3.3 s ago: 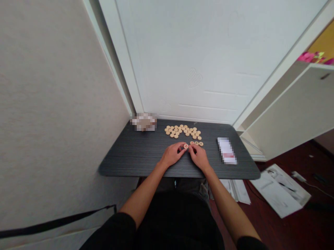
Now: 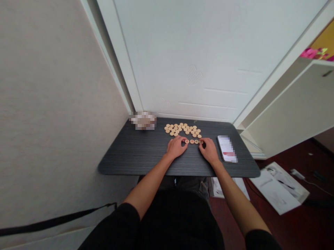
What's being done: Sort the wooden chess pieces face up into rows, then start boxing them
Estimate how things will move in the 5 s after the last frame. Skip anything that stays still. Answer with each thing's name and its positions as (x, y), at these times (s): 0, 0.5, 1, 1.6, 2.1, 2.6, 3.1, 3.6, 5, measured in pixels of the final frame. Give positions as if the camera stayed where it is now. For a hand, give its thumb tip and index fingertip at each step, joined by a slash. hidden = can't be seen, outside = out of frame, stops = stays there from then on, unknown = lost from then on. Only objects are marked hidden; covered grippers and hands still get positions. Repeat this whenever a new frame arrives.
round wooden chess piece: (176, 134) (176, 134) (176, 134) (175, 135) (179, 143) (181, 145) (185, 148) stops
left hand: (187, 144)/(188, 141) (188, 144)/(188, 141) (188, 144)/(188, 140) (180, 142)/(180, 135) (180, 145)/(181, 144) (182, 147)/(185, 144) (187, 151)/(187, 146) (189, 153)/(188, 149) (188, 150)/(187, 149)
right hand: (201, 145)/(199, 141) (201, 145)/(199, 142) (201, 144)/(199, 142) (201, 145)/(199, 142) (202, 144)/(200, 141) (196, 148)/(193, 144) (190, 153)/(185, 149) (188, 154)/(184, 150) (188, 152)/(187, 149)

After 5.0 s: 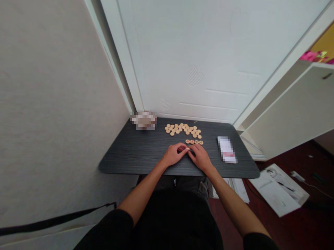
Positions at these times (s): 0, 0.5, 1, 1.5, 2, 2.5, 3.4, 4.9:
right hand: (189, 152)/(187, 149) (188, 153)/(187, 149) (188, 152)/(187, 148) (187, 153)/(188, 151) (187, 154)/(189, 154) (186, 154)/(190, 155) (187, 153)/(191, 157) (188, 152)/(188, 151)

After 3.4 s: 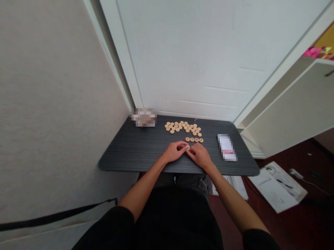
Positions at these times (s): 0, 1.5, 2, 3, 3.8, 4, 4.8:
round wooden chess piece: (188, 147) (187, 145) (186, 144) (184, 143) (183, 143) (182, 141) (183, 139)
left hand: (188, 148)/(189, 146) (186, 147)/(187, 144) (186, 148)/(187, 143) (184, 147)/(185, 143) (182, 145)/(183, 143) (181, 144)/(183, 143) (181, 145)/(185, 139)
right hand: (187, 151)/(191, 155) (188, 149)/(188, 148) (189, 149)/(187, 147) (189, 148)/(187, 149) stops

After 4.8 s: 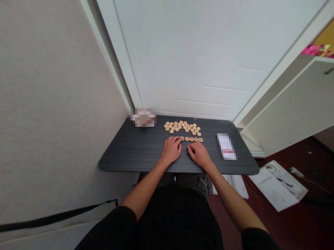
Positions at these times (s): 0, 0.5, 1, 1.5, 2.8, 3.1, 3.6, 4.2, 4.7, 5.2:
round wooden chess piece: (172, 131) (172, 131) (172, 131) (171, 130) (188, 148) (188, 148) (188, 146) (189, 146) (188, 145) (187, 144)
left hand: (181, 145)/(185, 139) (181, 145)/(184, 139) (181, 145)/(183, 139) (176, 139)/(177, 132) (189, 150)/(190, 148) (189, 149)/(189, 149) (188, 148)/(189, 147) (187, 146)/(189, 146) (188, 147)/(188, 146) (187, 146)/(187, 143)
right hand: (189, 148)/(188, 150) (189, 148)/(187, 144) (189, 148)/(187, 146) (189, 148)/(187, 146) (188, 151)/(189, 149) (188, 150)/(190, 151) (188, 150)/(189, 151) (188, 149)/(188, 150) (190, 148)/(187, 148) (189, 149)/(187, 141)

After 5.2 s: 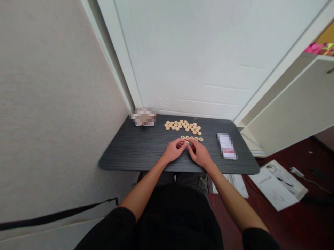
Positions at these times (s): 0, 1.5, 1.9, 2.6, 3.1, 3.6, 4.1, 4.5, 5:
round wooden chess piece: (187, 143) (187, 146) (187, 147) (188, 146) (189, 145) (202, 143) stops
right hand: (190, 148)/(188, 140) (187, 151)/(187, 146) (187, 151)/(187, 148) (188, 151)/(187, 144) (190, 150)/(189, 148) (203, 144)/(204, 141) (202, 146)/(203, 145) stops

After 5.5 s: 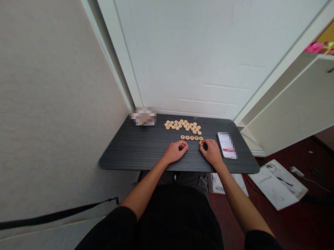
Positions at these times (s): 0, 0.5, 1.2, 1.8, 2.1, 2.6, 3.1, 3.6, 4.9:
round wooden chess piece: (168, 128) (168, 128) (168, 130) (173, 135) (178, 140) (184, 144) (186, 144) (189, 148) (188, 147)
left hand: (188, 148)/(188, 148) (185, 142)/(185, 142) (171, 134)/(171, 132) (173, 137)/(175, 135) (177, 142)/(180, 140) (185, 147)/(188, 144) (187, 148)/(187, 143) (190, 152)/(188, 146) (188, 148)/(188, 148)
right hand: (202, 146)/(202, 145) (203, 145)/(202, 144) (204, 145)/(202, 144) (204, 145)/(202, 144) (202, 145)/(202, 143) (201, 146)/(199, 143) (192, 150)/(186, 144) (190, 151)/(186, 148) (189, 151)/(189, 150)

